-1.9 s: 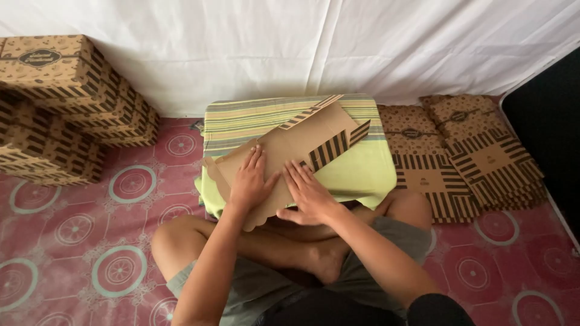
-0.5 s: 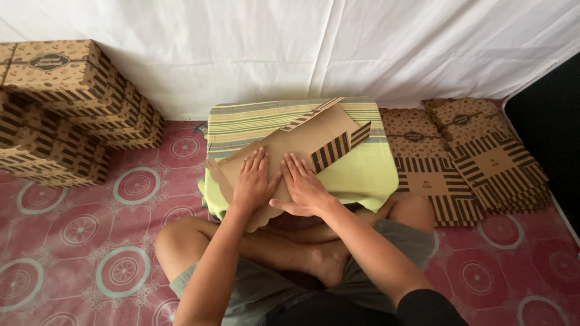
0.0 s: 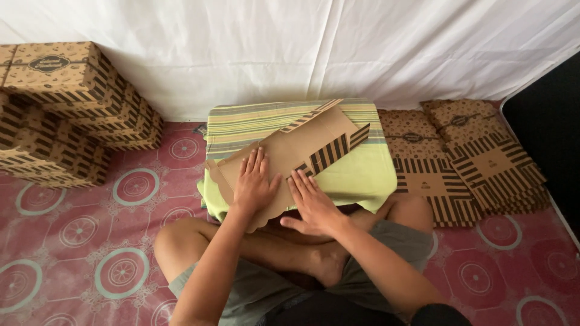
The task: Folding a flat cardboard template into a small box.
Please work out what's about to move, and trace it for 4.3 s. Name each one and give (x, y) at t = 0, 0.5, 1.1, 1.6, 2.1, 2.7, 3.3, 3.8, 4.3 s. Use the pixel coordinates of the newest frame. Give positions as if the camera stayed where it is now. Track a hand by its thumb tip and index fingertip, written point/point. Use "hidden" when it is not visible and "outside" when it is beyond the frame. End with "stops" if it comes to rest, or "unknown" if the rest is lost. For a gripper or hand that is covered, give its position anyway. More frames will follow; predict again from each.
brown cardboard box template with striped flaps: (289, 157) (290, 156) (289, 155) (289, 158) (290, 156) (289, 156) (287, 146) (294, 141) (292, 143)
left hand: (279, 175)/(265, 156) (279, 174)/(265, 155) (278, 174)/(264, 156) (280, 177)/(265, 158) (279, 174)/(265, 156) (278, 176)/(265, 157) (278, 189)/(274, 177) (270, 185)/(262, 170) (249, 187)/(246, 165)
right hand: (277, 222)/(291, 180) (273, 211)/(286, 168) (269, 198)/(281, 159) (286, 229)/(295, 185) (276, 218)/(286, 173) (281, 212)/(285, 172) (312, 211)/(315, 203) (304, 215)/(305, 202) (259, 212)/(270, 171)

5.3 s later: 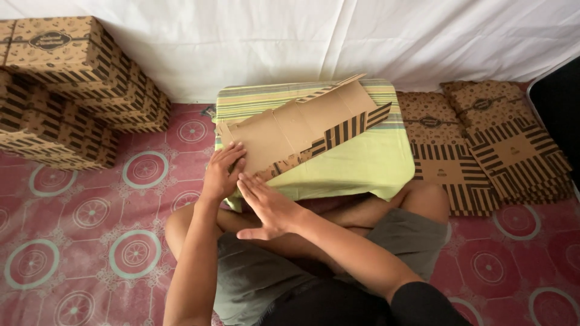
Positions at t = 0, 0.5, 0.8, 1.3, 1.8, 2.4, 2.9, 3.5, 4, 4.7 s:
left hand: (245, 160)/(247, 151) (246, 160)/(247, 151) (245, 159)/(245, 150) (244, 158)/(245, 150) (244, 158)/(244, 149) (243, 157)/(244, 151) (256, 172)/(245, 151) (257, 172)/(245, 150) (245, 160)/(245, 153) (250, 165)/(244, 152)
right hand: (238, 240)/(238, 180) (276, 190)/(300, 151) (268, 191)/(299, 151) (232, 223)/(258, 167) (277, 193)/(292, 150) (277, 190)/(304, 152) (275, 188)/(304, 152) (267, 193)/(302, 152) (237, 222)/(266, 168) (273, 205)/(286, 161)

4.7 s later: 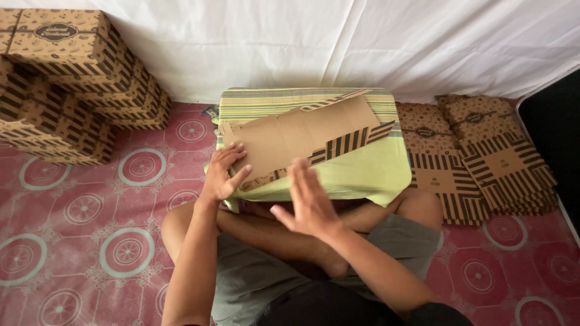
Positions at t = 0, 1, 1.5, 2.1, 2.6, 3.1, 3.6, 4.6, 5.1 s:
brown cardboard box template with striped flaps: (300, 139) (299, 137) (299, 137) (301, 140) (299, 139) (301, 139) (301, 139) (300, 125) (315, 129)
left hand: (253, 167)/(247, 154) (258, 176)/(246, 154) (244, 161)/(245, 155) (245, 166)/(246, 155) (245, 165)/(246, 155) (257, 181)/(245, 155) (257, 180)/(246, 156) (246, 174)/(223, 161) (236, 157)/(226, 151)
right hand: (274, 207)/(289, 163) (270, 204)/(300, 161) (245, 219)/(274, 169) (227, 244)/(244, 187) (281, 194)/(307, 159) (275, 199)/(303, 163) (248, 210)/(277, 168) (371, 143)/(396, 111) (379, 145)/(388, 132)

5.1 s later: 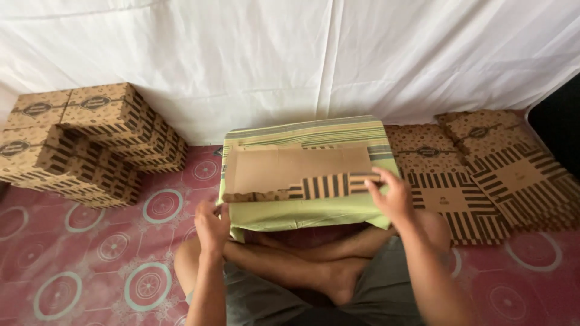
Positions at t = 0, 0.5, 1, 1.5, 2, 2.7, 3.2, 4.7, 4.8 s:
brown cardboard box template with striped flaps: (299, 172) (276, 200) (285, 211) (294, 216) (295, 226) (297, 239) (299, 238) (310, 235) (312, 236)
left hand: (228, 205)/(218, 200) (250, 182)/(221, 178) (253, 194)/(241, 161) (255, 190)/(243, 163) (258, 201)/(252, 183) (252, 198)/(257, 197) (260, 204)/(254, 191) (307, 218)/(312, 207) (304, 222)/(312, 207)
right hand: (363, 182)/(370, 169) (306, 253)/(307, 238) (315, 177)/(334, 160) (337, 176)/(340, 156) (336, 174)/(334, 168) (327, 182)/(325, 180) (334, 190)/(324, 178) (326, 220)/(324, 218) (328, 220)/(325, 218)

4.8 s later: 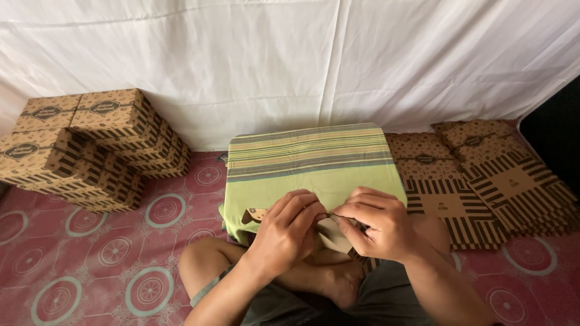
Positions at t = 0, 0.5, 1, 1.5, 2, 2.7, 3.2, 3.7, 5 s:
brown cardboard box template with striped flaps: (324, 234) (323, 232) (327, 233) (332, 228) (342, 220) (336, 226) (327, 231) (330, 245) (314, 230)
left hand: (315, 221)/(324, 206) (310, 222)/(316, 206) (301, 204)/(301, 204) (285, 200)/(286, 200) (273, 252)/(268, 209) (292, 241)/(238, 191) (296, 226)/(285, 195) (331, 226)/(336, 212) (280, 207)/(283, 203)
right hand: (339, 219)/(336, 217) (338, 219)/(335, 216) (343, 209)/(340, 211) (355, 204)/(352, 208) (375, 196)/(372, 196) (398, 211)/(399, 206) (382, 206)/(382, 202) (343, 226)/(343, 223) (367, 197)/(372, 184)

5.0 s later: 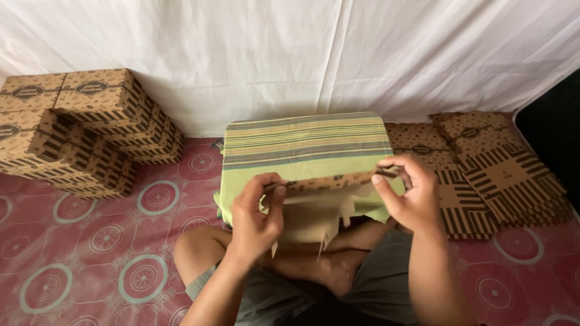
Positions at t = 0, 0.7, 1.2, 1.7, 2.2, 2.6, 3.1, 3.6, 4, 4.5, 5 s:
brown cardboard box template with striped flaps: (315, 210) (299, 221) (301, 217) (300, 212) (299, 210) (303, 218) (301, 217) (303, 211) (303, 203) (300, 200) (300, 179)
left hand: (281, 187)/(285, 182) (298, 196)/(281, 197) (290, 195)/(268, 206) (272, 189)/(246, 200) (262, 185)/(230, 196) (297, 191)/(276, 205) (296, 195)/(273, 209) (277, 189)/(247, 204) (262, 183)/(232, 199) (259, 175)/(224, 183) (251, 135)/(234, 137)
right hand: (369, 178)/(375, 165) (306, 196)/(306, 199) (322, 196)/(321, 197) (340, 193)/(338, 193) (360, 191)/(357, 191) (312, 198)/(308, 190) (319, 195)/(317, 197) (340, 191)/(337, 191) (358, 185)/(355, 185) (359, 173)/(358, 173) (337, 170)/(336, 168)

